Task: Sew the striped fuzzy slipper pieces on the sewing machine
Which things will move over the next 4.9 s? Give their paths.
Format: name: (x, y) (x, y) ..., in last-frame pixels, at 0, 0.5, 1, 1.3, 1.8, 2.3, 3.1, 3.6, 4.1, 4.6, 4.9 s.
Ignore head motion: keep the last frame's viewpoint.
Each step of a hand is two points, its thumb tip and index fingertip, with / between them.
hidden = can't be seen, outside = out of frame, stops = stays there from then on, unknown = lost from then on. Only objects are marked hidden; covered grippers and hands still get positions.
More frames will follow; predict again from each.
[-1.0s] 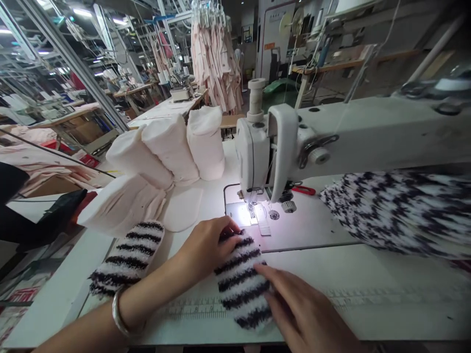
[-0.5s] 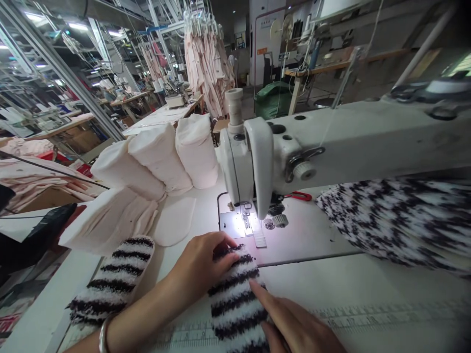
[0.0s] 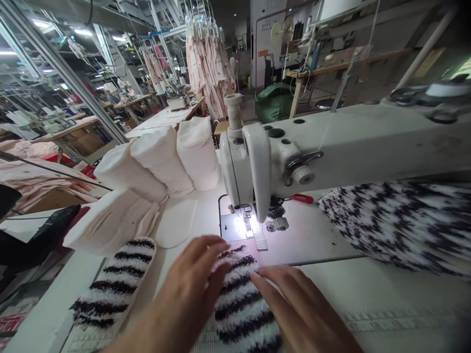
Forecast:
black and white striped fuzzy slipper piece: (243, 302) (239, 262) (239, 260) (236, 259) (235, 262) (235, 259) (236, 261) (233, 246) (228, 226) stops
left hand: (228, 266)/(234, 250) (226, 259)/(245, 239) (226, 255)/(244, 239) (221, 271)/(226, 273) (223, 273)/(229, 274) (223, 266)/(226, 272) (233, 277)/(252, 285) (231, 261)/(248, 258) (230, 239)/(245, 235) (234, 237)/(233, 234) (224, 232)/(237, 233)
right hand: (278, 302)/(251, 277) (265, 263)/(245, 242) (272, 262)/(245, 238) (277, 260)/(250, 260) (273, 283)/(246, 270) (268, 277)/(247, 281) (268, 321)/(249, 289) (258, 289)/(242, 272) (269, 263)/(242, 245) (273, 246)/(252, 233) (255, 271)/(237, 245)

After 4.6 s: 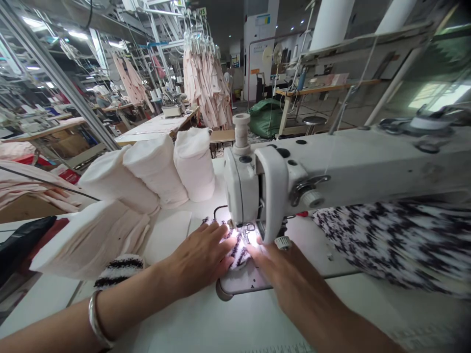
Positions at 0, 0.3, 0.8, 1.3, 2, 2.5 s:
black and white striped fuzzy slipper piece: (226, 243) (227, 244) (224, 254) (230, 263) (234, 256) (233, 260)
left hand: (232, 254)/(231, 250) (222, 249)/(236, 249) (222, 257)/(231, 255) (227, 274)/(236, 254) (231, 285)/(235, 290) (233, 305)/(246, 294)
right hand: (274, 265)/(251, 250) (255, 293)/(235, 262) (271, 285)/(240, 258) (275, 280)/(245, 255) (309, 309)/(266, 272) (278, 323)/(249, 289)

